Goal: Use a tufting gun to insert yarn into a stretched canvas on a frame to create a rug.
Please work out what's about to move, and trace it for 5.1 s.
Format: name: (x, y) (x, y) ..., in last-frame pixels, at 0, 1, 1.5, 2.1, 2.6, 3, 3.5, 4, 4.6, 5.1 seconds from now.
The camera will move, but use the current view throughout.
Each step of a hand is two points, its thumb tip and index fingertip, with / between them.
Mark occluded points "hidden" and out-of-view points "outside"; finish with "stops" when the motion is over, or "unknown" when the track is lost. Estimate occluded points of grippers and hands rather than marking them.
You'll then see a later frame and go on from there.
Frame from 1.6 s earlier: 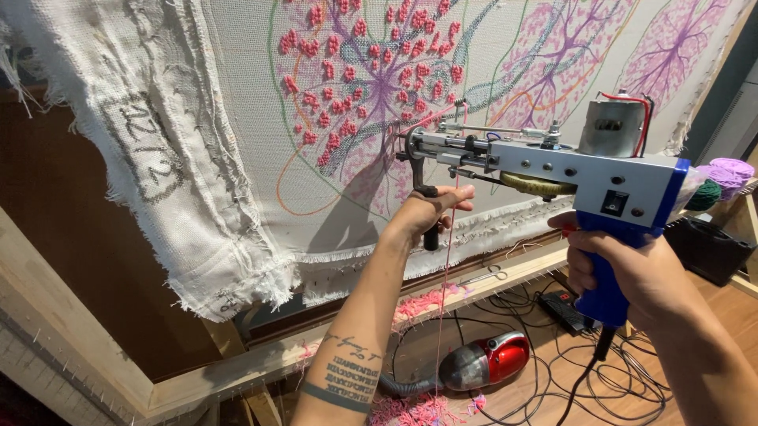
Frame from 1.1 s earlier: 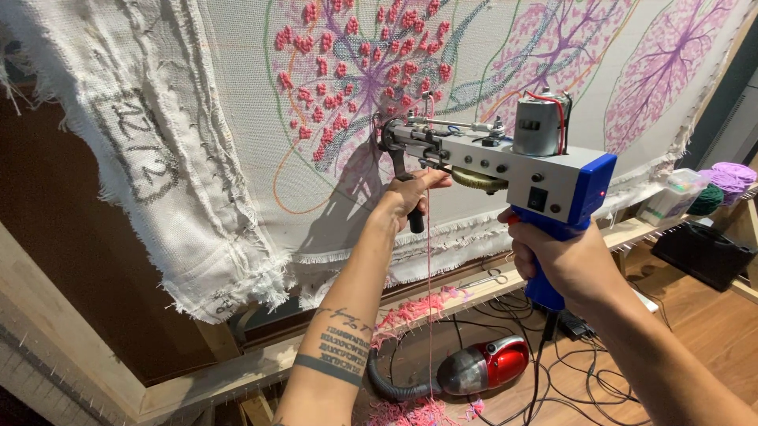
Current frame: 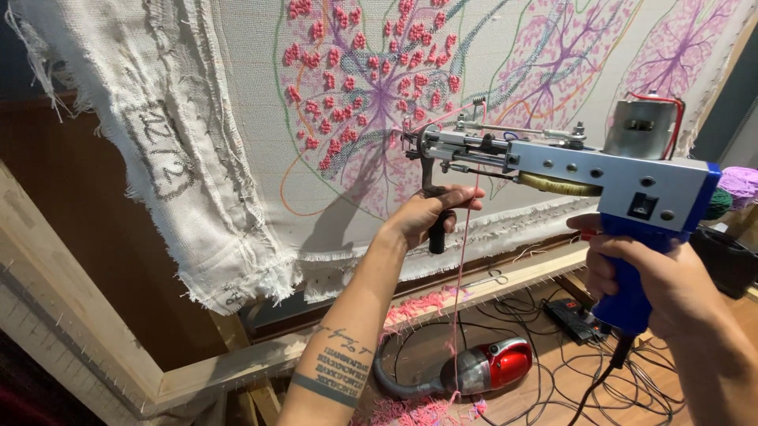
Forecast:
blue and silver tufting gun: (586, 173) (584, 177) (596, 186) (570, 177) (517, 162) (522, 157) (553, 160) (613, 184) (601, 192) (601, 198)
left hand: (470, 192)/(479, 195) (480, 209)/(481, 214) (484, 200)/(488, 213) (473, 195)/(476, 209) (447, 174)/(448, 187) (447, 170)/(448, 179) (459, 184)/(469, 170) (490, 193)/(496, 197) (388, 149)/(383, 148) (410, 162)/(392, 163)
right hand: (603, 243)/(581, 230) (600, 248)/(580, 236) (611, 254)/(581, 233) (582, 244)/(567, 239) (512, 230)/(504, 220) (514, 222)/(509, 216) (551, 228)/(539, 212) (626, 264)/(591, 236) (608, 263)/(586, 238) (602, 269)/(580, 242)

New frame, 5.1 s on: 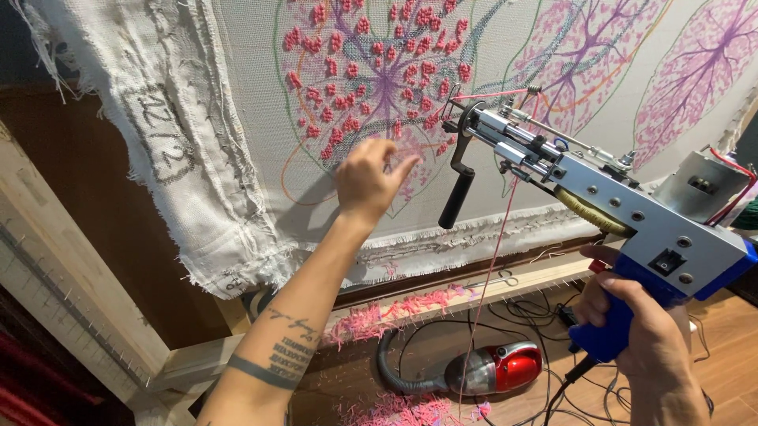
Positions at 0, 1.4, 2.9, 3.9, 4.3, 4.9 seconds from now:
blue and silver tufting gun: (614, 204) (589, 199) (534, 163) (519, 159) (519, 157) (552, 149)
left hand: (413, 155)/(395, 155) (474, 213)/(480, 194) (462, 173)/(466, 186) (457, 165)/(460, 174) (451, 162)/(459, 171) (459, 165)/(464, 165)
right hand: (607, 281)/(587, 249) (600, 277)/(579, 250) (524, 239)/(519, 222) (559, 224)/(554, 178) (553, 216)/(548, 185) (551, 220)/(539, 199)

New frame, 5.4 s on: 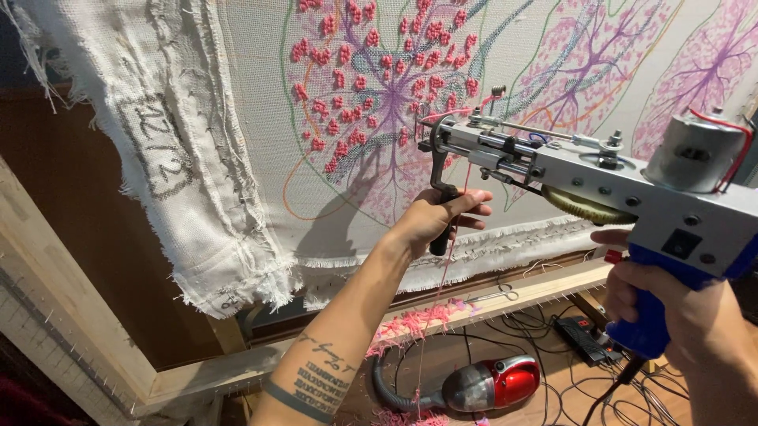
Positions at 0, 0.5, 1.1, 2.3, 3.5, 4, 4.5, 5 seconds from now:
blue and silver tufting gun: (609, 192) (604, 196) (594, 199) (529, 172) (622, 201) (592, 192) (543, 176) (538, 171)
left hand: (480, 194)/(487, 200) (478, 206)/(480, 211) (477, 232)/(468, 237) (459, 184)/(455, 185) (483, 209)/(493, 225) (478, 208)/(479, 221) (465, 190)/(461, 201) (462, 182)/(460, 192)
right hand: (622, 275)/(601, 240) (619, 271)/(599, 250) (600, 275)/(583, 251) (534, 243)/(529, 228) (633, 282)/(616, 254) (600, 268)/(582, 244) (548, 248)/(542, 231) (545, 243)/(540, 227)

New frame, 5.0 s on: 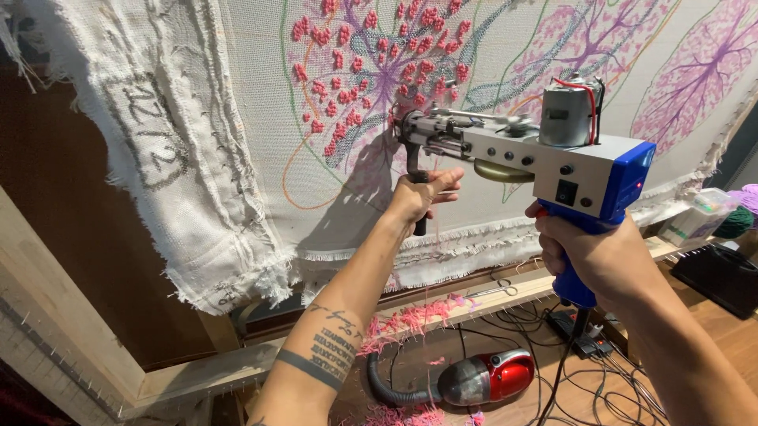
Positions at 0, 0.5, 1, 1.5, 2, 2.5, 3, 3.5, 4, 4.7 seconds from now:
blue and silver tufting gun: (535, 160) (572, 166) (632, 179) (596, 179) (539, 166) (540, 153) (591, 178) (639, 205) (641, 193) (663, 197)
left hand: (459, 172)/(457, 183) (460, 174)/(468, 179) (491, 193)/(498, 201) (480, 201)/(477, 217) (458, 182)/(452, 199) (460, 169)/(458, 182) (468, 188)/(477, 193) (511, 186)/(501, 194) (401, 138)/(401, 132) (424, 139)/(409, 134)
right hand: (543, 231)/(538, 216) (578, 240)/(567, 213) (646, 264)/(620, 228) (603, 251)/(588, 232) (543, 239)/(540, 224) (540, 224)/(537, 209) (603, 250)/(583, 230) (644, 281)/(614, 247) (648, 273)/(622, 240) (663, 277)/(638, 246)

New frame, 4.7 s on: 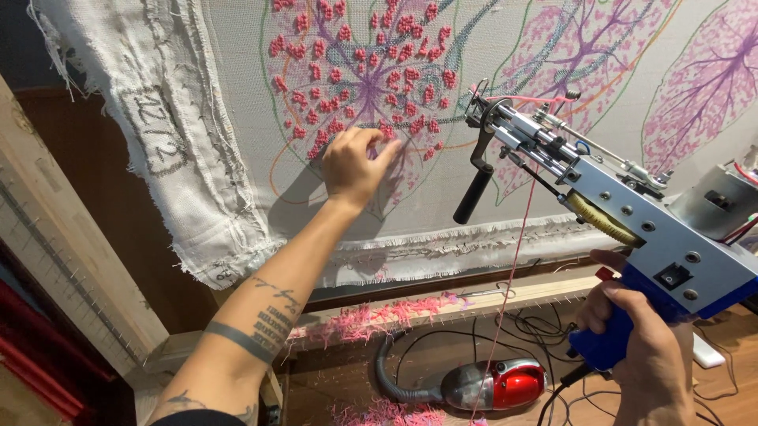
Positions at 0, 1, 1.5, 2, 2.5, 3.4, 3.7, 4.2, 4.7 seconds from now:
blue and silver tufting gun: (618, 204) (593, 212) (597, 214) (590, 214) (566, 222) (506, 245) (507, 245) (510, 245) (520, 247)
left hand: (395, 142)/(382, 138) (397, 142)/(386, 148) (415, 194)/(404, 195) (396, 178)/(361, 132) (404, 226)/(398, 218) (409, 242)/(416, 239) (408, 239)/(415, 240) (412, 243)/(419, 243) (417, 250)/(420, 250)
right hand: (609, 288)/(593, 254) (590, 295)/(574, 258) (593, 295)/(577, 257) (586, 297)/(567, 261) (578, 295)/(559, 269) (517, 306)/(499, 291) (518, 306)/(499, 290) (517, 305)/(498, 290) (527, 308)/(502, 290)

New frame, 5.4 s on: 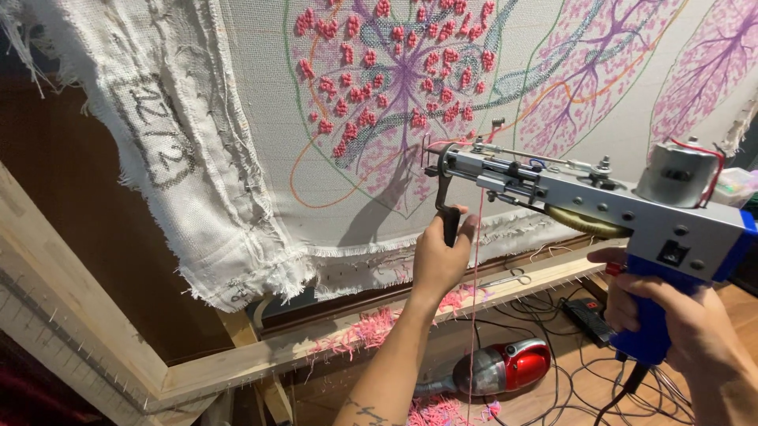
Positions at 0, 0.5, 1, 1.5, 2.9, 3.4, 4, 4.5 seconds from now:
blue and silver tufting gun: (610, 213) (630, 221) (627, 213) (611, 214) (537, 187) (535, 176) (564, 178) (623, 195)
left hand: (474, 215)/(472, 214) (492, 221)/(487, 227) (482, 216)/(480, 234) (470, 218)/(467, 239) (417, 197)/(428, 198) (461, 195)/(446, 184) (461, 191)/(461, 190) (469, 216)/(483, 208)
right hand: (627, 287)/(596, 254) (646, 293)/(614, 265) (640, 284)/(608, 254) (630, 283)/(601, 255) (536, 254)/(532, 239) (542, 244)/(545, 247) (573, 250)/(561, 235) (632, 271)/(624, 258)

